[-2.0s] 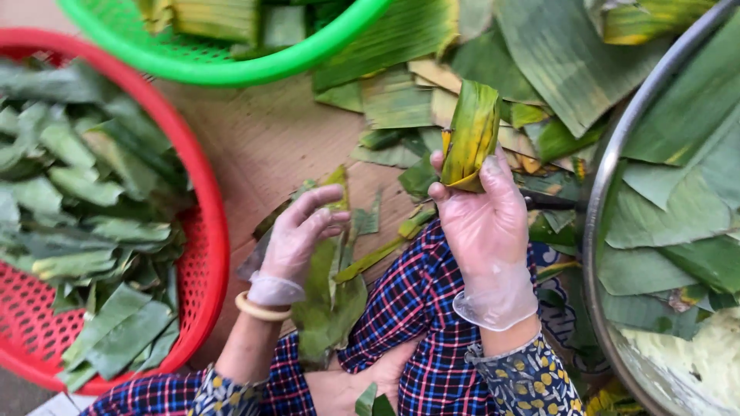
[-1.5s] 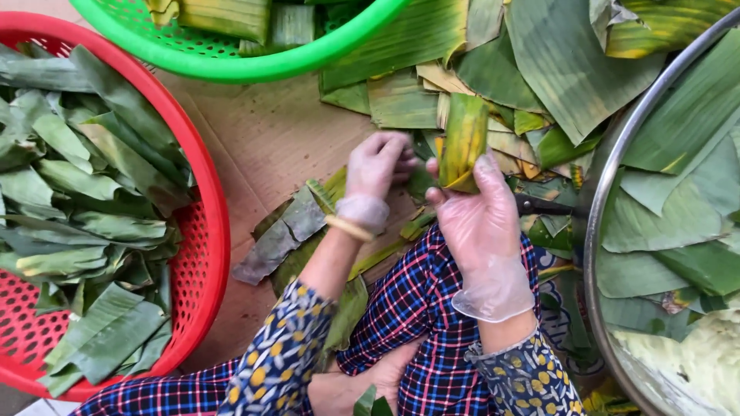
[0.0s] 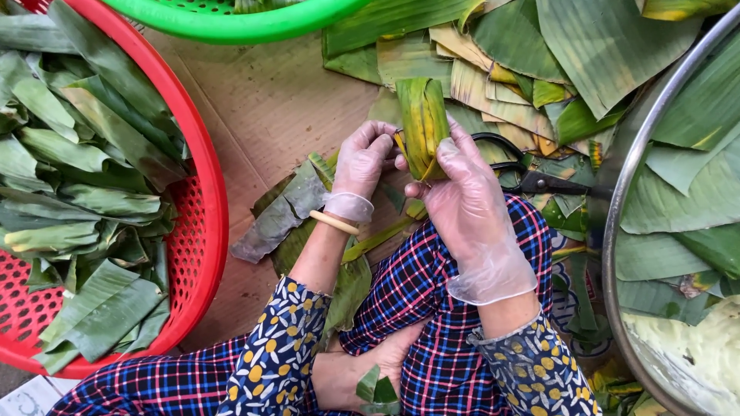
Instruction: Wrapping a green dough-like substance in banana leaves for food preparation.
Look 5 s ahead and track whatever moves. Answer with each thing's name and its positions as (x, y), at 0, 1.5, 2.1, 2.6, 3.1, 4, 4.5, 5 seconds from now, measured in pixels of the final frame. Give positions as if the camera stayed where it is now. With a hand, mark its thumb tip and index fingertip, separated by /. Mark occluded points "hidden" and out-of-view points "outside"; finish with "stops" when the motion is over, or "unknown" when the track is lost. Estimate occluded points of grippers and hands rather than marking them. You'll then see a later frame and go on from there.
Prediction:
folded banana leaf parcel: (423, 127) (403, 131) (418, 122) (379, 143) (369, 134) outside stops
left hand: (388, 139)/(396, 132) (388, 144)/(393, 141) (369, 158)/(376, 142) (368, 114)/(358, 81) (374, 162)/(357, 125) unknown
right hand: (440, 147)/(434, 114) (421, 154)/(413, 112) (438, 148)/(435, 103) (395, 167)/(391, 113) (380, 157)/(393, 107) (353, 228)/(327, 186) (352, 263)/(332, 221) (366, 233)/(355, 218)

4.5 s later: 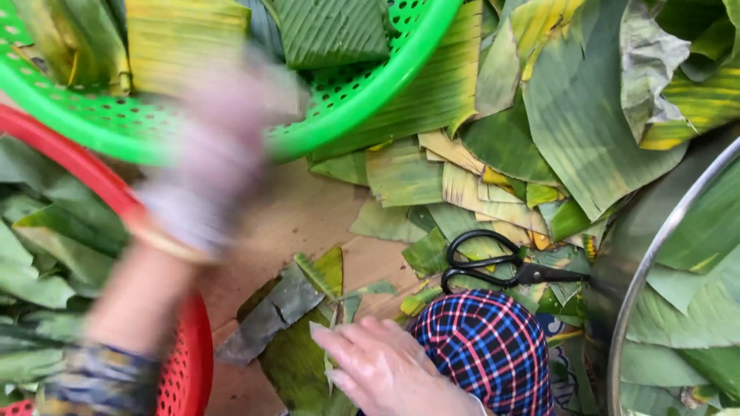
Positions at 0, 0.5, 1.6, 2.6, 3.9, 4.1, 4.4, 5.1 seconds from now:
large green banana leaf sheet: hidden (369, 197) (94, 243) (319, 370) stops
yellow-green banana leaf with brown edge: hidden hidden (307, 294) (439, 222) (324, 309) (376, 292) (471, 162) (323, 244)
torn yellow-green leaf strip: hidden hidden hidden hidden hidden hidden (292, 373) (288, 357)
left hand: (241, 96)/(252, 82) (340, 262)/(341, 262) (102, 340)/(79, 326) (261, 201)/(244, 182) (260, 298)/(263, 286) outside/(300, 413) (283, 363)/(263, 313) (240, 246)/(245, 225)
right hand: (342, 373)/(319, 330) (355, 360)/(342, 341) (327, 232)/(349, 253) (553, 174)/(570, 155) (401, 253)/(391, 233) (446, 166)/(434, 159) (527, 138)/(521, 131) (365, 272)/(387, 251)

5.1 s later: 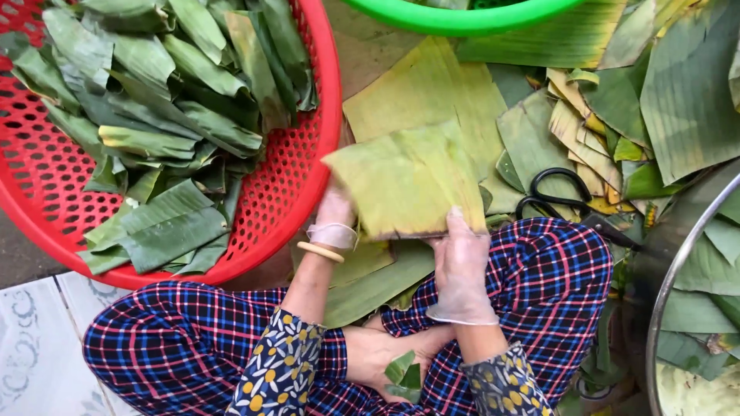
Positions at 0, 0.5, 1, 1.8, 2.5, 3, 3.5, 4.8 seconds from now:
yellow-green banana leaf with brown edge: (410, 183) (420, 178) (436, 174) (436, 174) (436, 174) (393, 174) (341, 149) (287, 147)
small rolled green leaf packet: (148, 143) (148, 143) (148, 143) (411, 196) (394, 160) (387, 145) hidden hidden
pale square banana leaf sheet: (399, 102) (399, 102) (399, 102) (399, 102) (399, 102) (399, 100) (367, 95) (271, 115)
left hand: (318, 172)/(327, 156) (389, 193)/(365, 154) (333, 285)/(335, 248) (365, 188)/(376, 199) (368, 193)/(382, 175) (394, 173)/(386, 161) (380, 162)/(355, 155) (324, 146)/(321, 143)
right hand: (454, 209)/(468, 204) (434, 214)/(435, 174) (403, 219)/(401, 177) (385, 203)/(389, 154) (389, 170)/(391, 134) (400, 172)/(397, 168) (380, 210)/(394, 199) (377, 205)/(364, 184)

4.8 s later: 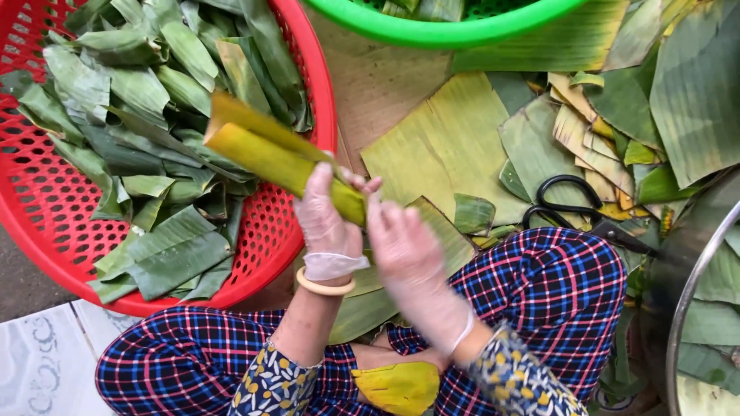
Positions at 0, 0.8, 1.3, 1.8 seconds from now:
yellow-green banana leaf with brown edge: (289, 162) (328, 165) (366, 155) (401, 232)
pale square banana leaf sheet: (272, 133) (308, 140) (365, 120) hidden
left hand: (326, 159)/(323, 156) (371, 175)/(380, 169) (398, 213)/(375, 177) (403, 234)/(411, 214)
right hand: (381, 216)/(367, 196) (389, 222)/(391, 176) (398, 232)/(417, 182) (449, 231)/(414, 202)

